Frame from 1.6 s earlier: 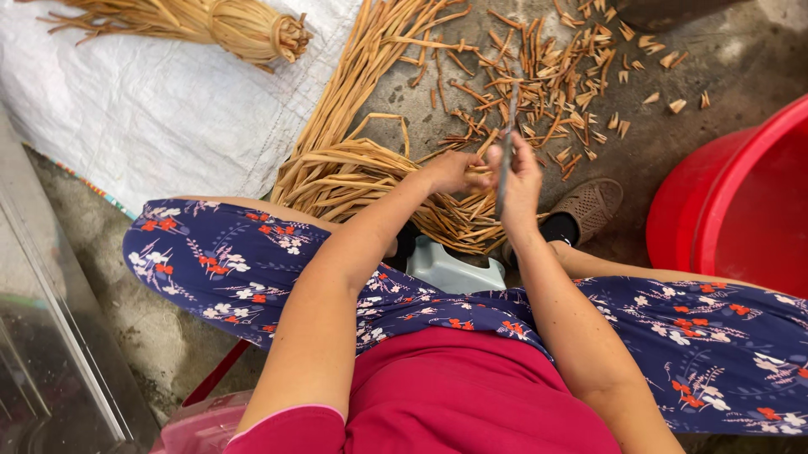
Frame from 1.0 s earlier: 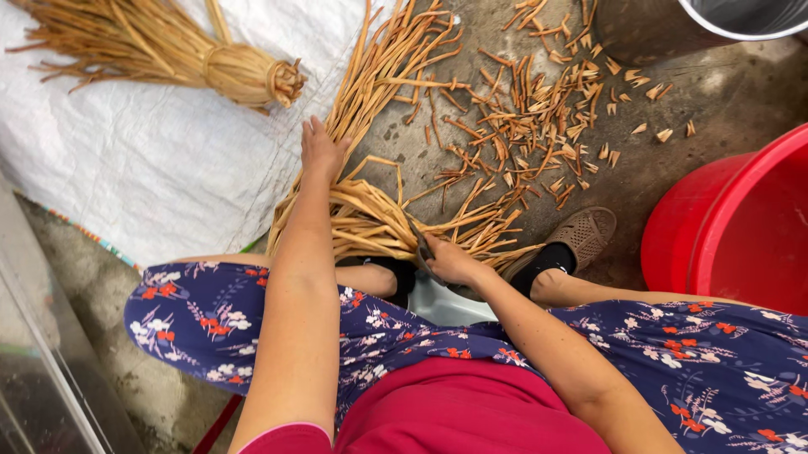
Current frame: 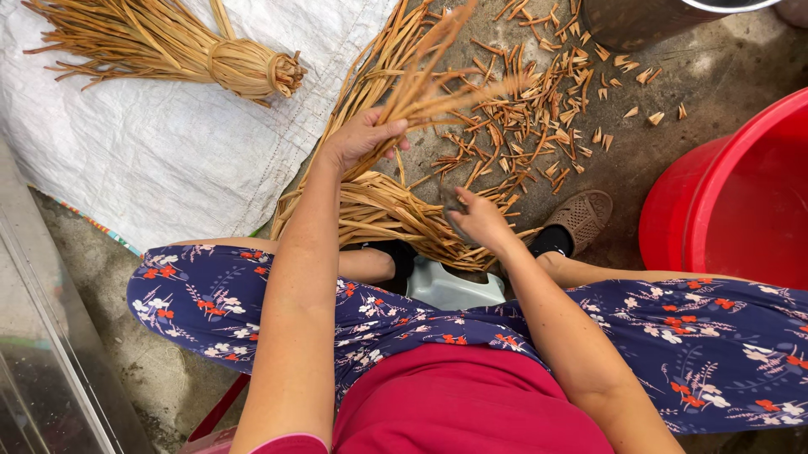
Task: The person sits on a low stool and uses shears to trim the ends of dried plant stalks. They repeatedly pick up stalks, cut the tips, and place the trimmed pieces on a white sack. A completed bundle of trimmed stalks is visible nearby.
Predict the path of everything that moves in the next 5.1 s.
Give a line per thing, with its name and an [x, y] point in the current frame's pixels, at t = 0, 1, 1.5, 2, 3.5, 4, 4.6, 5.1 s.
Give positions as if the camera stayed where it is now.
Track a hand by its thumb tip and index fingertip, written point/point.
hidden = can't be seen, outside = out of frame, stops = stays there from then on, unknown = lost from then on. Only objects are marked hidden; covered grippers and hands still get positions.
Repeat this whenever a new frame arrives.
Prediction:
metal shears: [452, 204] [480, 180] [484, 189] [508, 169] [465, 184] [497, 169] [507, 163] [480, 174]
large tied bundle of dried stalks: [366, 202] [367, 209] [369, 208] [370, 208] [377, 207] stops
left hand: [406, 126]/[413, 126] [402, 124]/[411, 117] [395, 117]/[404, 111] [412, 120]/[414, 111] [420, 126]/[428, 118] [431, 145]/[437, 130] [424, 123]/[435, 124] [432, 140]/[439, 132]
right hand: [443, 213]/[451, 184] [465, 190]/[469, 165] [479, 191]/[470, 180] [488, 185]/[491, 163] [453, 199]/[467, 173] [478, 182]/[492, 156] [488, 186]/[501, 155] [461, 191]/[479, 162]

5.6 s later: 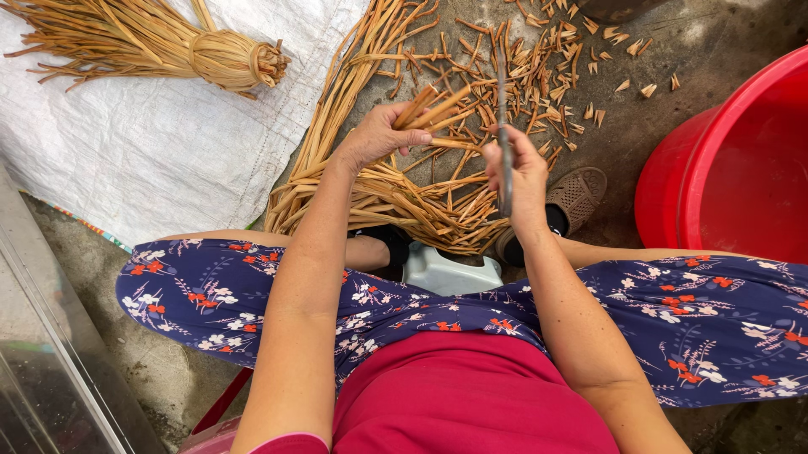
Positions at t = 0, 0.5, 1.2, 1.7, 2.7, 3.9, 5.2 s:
metal shears: [504, 141] [487, 171] [516, 145] [514, 130] [416, 209] [429, 211] [471, 137]
large tied bundle of dried stalks: [371, 192] [367, 188] [377, 185] [376, 180] [353, 187] [367, 185] [367, 190]
left hand: [428, 136]/[430, 120] [391, 96]/[390, 75] [421, 113]/[423, 102] [412, 106]/[417, 92] [350, 93]/[332, 80] [419, 89]/[428, 93] [417, 104]/[428, 108]
right hand: [487, 150]/[491, 132] [482, 172]/[471, 166] [503, 140]/[496, 138] [492, 131]/[511, 115] [415, 225]/[413, 200] [426, 219]/[424, 192] [456, 158]/[478, 121]

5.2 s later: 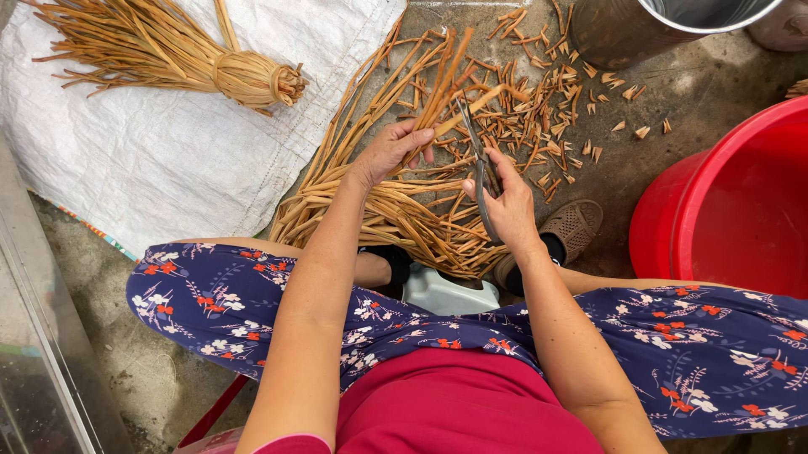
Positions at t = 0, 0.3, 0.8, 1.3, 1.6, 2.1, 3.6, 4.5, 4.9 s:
metal shears: [480, 164] [475, 164] [476, 160] [480, 165] [472, 169] [484, 168] [515, 163] [524, 156] [518, 166]
large tied bundle of dried stalks: [376, 208] [376, 208] [383, 209] [388, 213] [404, 207] [403, 213] [403, 204] [390, 203] [360, 202]
left hand: [430, 130]/[439, 135] [431, 131]/[439, 141] [441, 130]/[447, 117] [431, 127]/[439, 105] [428, 125]/[435, 102] [448, 141]/[454, 119] [427, 122]/[432, 104] [411, 128]/[426, 119] [466, 175]/[472, 167]
right hand: [464, 182]/[487, 149] [464, 187]/[485, 155] [463, 185]/[486, 153] [463, 184]/[487, 156] [457, 188]/[478, 155] [472, 181]/[487, 155] [495, 177]/[497, 157] [510, 161]/[507, 148] [492, 172]/[520, 141]

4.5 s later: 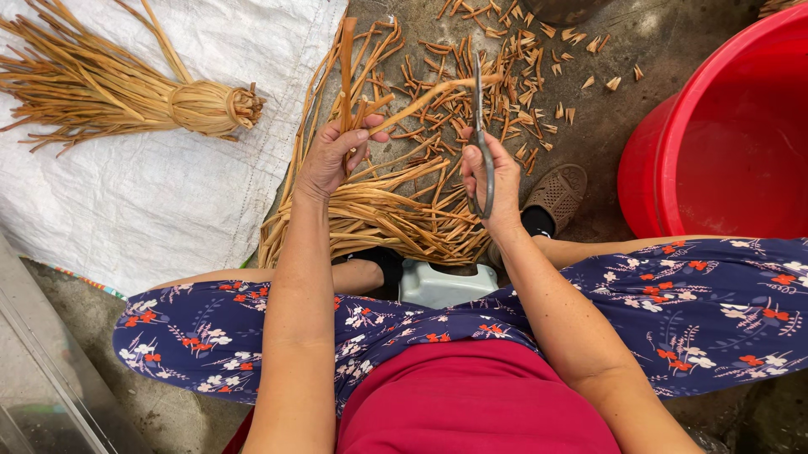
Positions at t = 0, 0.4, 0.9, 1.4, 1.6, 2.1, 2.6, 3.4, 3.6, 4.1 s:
metal shears: [481, 139] [475, 151] [399, 199] [396, 219] [399, 218] [402, 227] [403, 232] [432, 191] [444, 183] [406, 164]
large tied bundle of dried stalks: [356, 212] [331, 214] [341, 204] [342, 204] [343, 201] [341, 202] [347, 220] [340, 205] [335, 210] [342, 222]
left hand: [363, 132]/[376, 120] [432, 166]/[438, 157] [357, 137]/[357, 125] [332, 151]/[296, 139] [332, 152]/[315, 143] [359, 136]/[359, 128] [387, 167]/[391, 160] [348, 113]/[355, 113] [341, 108]/[356, 108] [386, 133]/[393, 142]
right hand: [468, 147]/[464, 133] [450, 162]/[472, 125] [393, 213]/[393, 185] [398, 235]/[397, 210] [401, 234]/[398, 207] [400, 241]/[396, 214] [401, 248]/[393, 229] [427, 203]/[430, 178] [432, 197]/[440, 162] [398, 195]/[415, 151]

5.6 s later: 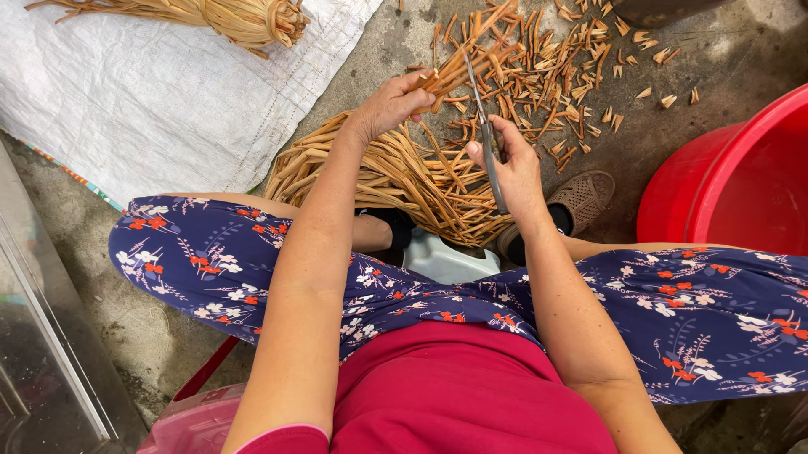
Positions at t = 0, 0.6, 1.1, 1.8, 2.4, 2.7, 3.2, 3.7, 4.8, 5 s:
metal shears: [487, 132] [491, 130] [505, 134] [501, 132] [494, 130] [527, 126] [507, 129] [512, 130] [554, 97] [535, 90]
large tied bundle of dried stalks: [381, 170] [385, 169] [385, 166] [387, 166] [388, 166] [387, 165] [386, 165] [389, 167] [359, 160] [357, 154]
left hand: [434, 94]/[438, 75] [438, 100]/[442, 96] [433, 77]/[433, 73] [433, 83]/[435, 73] [438, 92]/[440, 80] [429, 86]/[433, 73] [433, 106]/[438, 95] [439, 113]/[441, 104] [288, 187]/[282, 164] [299, 198]/[294, 164]
right hand: [467, 145]/[486, 122] [474, 143]/[492, 114] [487, 141]/[503, 119] [485, 142]/[492, 124] [476, 147]/[497, 121] [504, 135]/[512, 118] [497, 134]/[494, 124] [492, 140]/[508, 112] [539, 102]/[538, 89] [523, 96]/[522, 83]

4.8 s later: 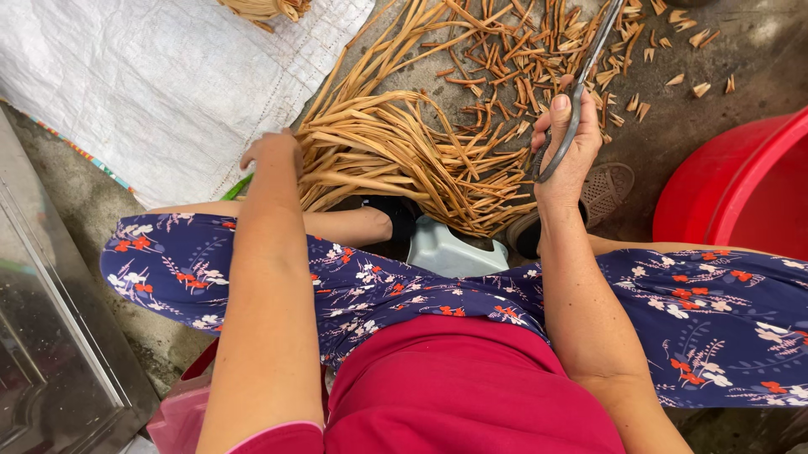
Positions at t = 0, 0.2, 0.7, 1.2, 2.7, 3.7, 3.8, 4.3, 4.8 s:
metal shears: [577, 91] [557, 82] [485, 65] [616, 99] outside outside outside outside outside
large tied bundle of dried stalks: [366, 145] [365, 139] [404, 80] [492, 92] outside outside outside outside outside
left hand: [292, 172]/[287, 147] [303, 183]/[299, 147] [370, 85]/[397, 49] [452, 120]/[419, 92] [657, 29]/outside outside outside [627, 28]/outside [631, 26]/outside
right hand: [560, 96]/[560, 81] [544, 89]/[543, 73] [451, 123]/[505, 53] [555, 113]/[615, 75] outside outside outside outside outside

